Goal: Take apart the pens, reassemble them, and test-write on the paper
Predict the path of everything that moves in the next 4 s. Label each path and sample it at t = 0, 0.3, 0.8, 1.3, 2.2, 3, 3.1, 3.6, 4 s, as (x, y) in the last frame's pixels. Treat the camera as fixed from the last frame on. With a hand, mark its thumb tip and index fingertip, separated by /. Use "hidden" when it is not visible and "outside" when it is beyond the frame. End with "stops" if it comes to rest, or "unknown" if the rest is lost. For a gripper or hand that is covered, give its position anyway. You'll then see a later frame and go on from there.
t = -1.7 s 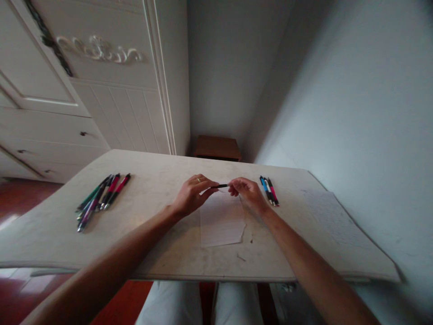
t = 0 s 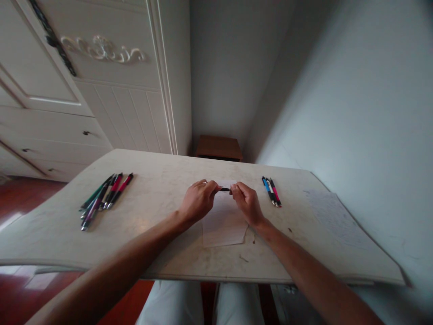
black pen grip section: (225, 190) (226, 189) (227, 193) (230, 188) (229, 185) (223, 186) (222, 187) (216, 191) (216, 193)
left hand: (219, 187)/(216, 193) (223, 188)/(218, 193) (222, 185)/(217, 203) (225, 187)/(222, 187) (219, 183)/(216, 193) (215, 184)/(214, 188) (214, 186)/(215, 188) (207, 191)/(212, 189) (208, 185)/(210, 183)
right hand: (232, 185)/(231, 196) (233, 181)/(234, 198) (234, 186)/(237, 199) (240, 179)/(241, 195) (239, 178)/(235, 192) (239, 182)/(236, 182) (241, 183)/(235, 183) (239, 189)/(232, 187) (241, 186)/(235, 183)

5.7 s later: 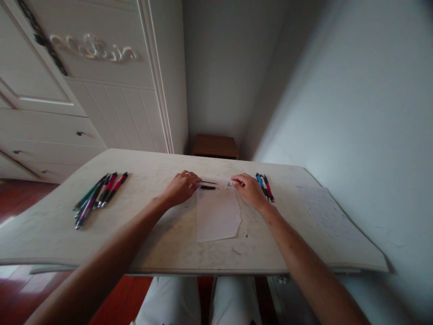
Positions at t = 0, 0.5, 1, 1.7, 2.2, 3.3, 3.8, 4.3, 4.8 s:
left hand: (199, 184)/(203, 183) (198, 183)/(203, 183) (200, 184)/(204, 182) (200, 185)/(203, 185) (202, 186)/(202, 187) (193, 178)/(198, 175) (196, 183)/(197, 186) stops
right hand: (234, 182)/(229, 181) (233, 182)/(228, 181) (228, 185)/(224, 183) (225, 189)/(221, 185) (220, 191)/(217, 189) (233, 175)/(231, 176) (230, 177)/(229, 178) (230, 180)/(228, 180) (228, 182)/(225, 182)

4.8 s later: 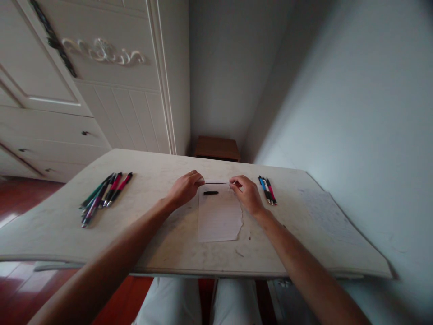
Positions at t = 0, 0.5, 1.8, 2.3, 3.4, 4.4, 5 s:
thin ink refill: (214, 183) (217, 186) (229, 177) (232, 175) (228, 176) (223, 178) (222, 180)
left hand: (202, 181)/(202, 185) (205, 185)/(207, 188) (210, 190)/(212, 188) (230, 192)/(227, 189) (204, 179)/(205, 180) stops
right hand: (231, 184)/(228, 184) (227, 188)/(223, 182) (237, 179)/(236, 176) (238, 177)/(238, 174) (236, 179)/(236, 176) (233, 182)/(232, 178) (232, 183)/(232, 179)

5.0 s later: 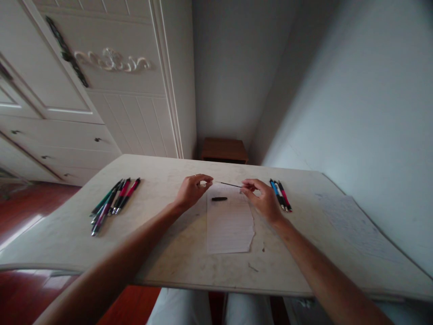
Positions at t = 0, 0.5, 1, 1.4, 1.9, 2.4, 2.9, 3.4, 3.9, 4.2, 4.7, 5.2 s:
thin ink refill: (231, 185) (231, 186) (230, 187) (229, 188) (229, 191) (229, 194) (228, 195) (230, 191) stops
left hand: (211, 183)/(213, 181) (212, 184)/(214, 180) (213, 186)/(215, 182) (210, 187)/(215, 185) (212, 190)/(217, 187) (212, 193)/(217, 193) (209, 194)/(216, 194) (206, 192)/(215, 191) (213, 190)/(216, 187) (214, 191)/(217, 188) (213, 191)/(217, 181) (208, 188)/(210, 192)
right hand: (242, 188)/(241, 184) (242, 188)/(241, 184) (242, 189)/(240, 185) (240, 190)/(238, 187) (239, 192)/(237, 188) (238, 193)/(237, 190) (237, 196)/(235, 192) (238, 192)/(237, 189) (240, 189)/(239, 186) stops

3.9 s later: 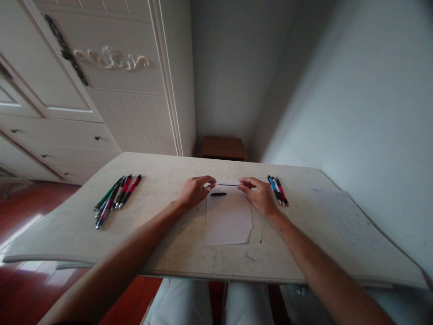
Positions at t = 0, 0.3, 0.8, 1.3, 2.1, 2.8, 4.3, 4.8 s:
silver pen barrel with clicker: hidden hidden hidden (204, 184) (213, 187) (213, 187) (218, 190) (216, 190)
left hand: (212, 185)/(215, 183) (213, 186)/(217, 184) (212, 187)/(216, 178) (208, 184)/(210, 187) (213, 188)/(214, 189) (212, 188)/(212, 188) (221, 192)/(222, 189) (221, 191)/(222, 186)
right hand: (239, 185)/(238, 181) (239, 184)/(238, 182) (240, 183)/(240, 181) (240, 184)/(240, 181) (239, 185)/(238, 183) (237, 187)/(236, 186) (231, 192)/(230, 188) (231, 191)/(228, 188)

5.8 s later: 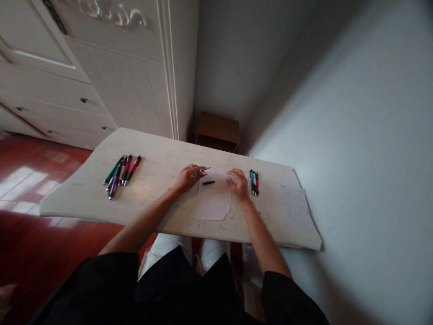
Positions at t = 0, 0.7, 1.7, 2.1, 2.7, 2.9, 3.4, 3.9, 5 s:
black pen grip section: (208, 182) (210, 181) (220, 174) (221, 174) (218, 177) stops
thin ink refill: (206, 169) (209, 169) (207, 172) (208, 173) (208, 175) (207, 178) hidden hidden hidden
silver pen barrel with clicker: (197, 173) (200, 173) (201, 171) (200, 173) (202, 175) (203, 178) (204, 179) (205, 180) (202, 178)
left hand: (206, 174)/(206, 169) (206, 174)/(207, 173) (202, 173)/(203, 171) (200, 173)/(202, 171) (203, 175)/(204, 173) (204, 178)/(206, 175) (207, 181)/(210, 175) (207, 182)/(211, 177) (208, 179)/(208, 178)
right hand: (228, 178)/(226, 174) (214, 187)/(214, 181) (228, 179)/(226, 176) (229, 179)/(226, 176) (225, 181)/(221, 177) (222, 182)/(218, 179) stops

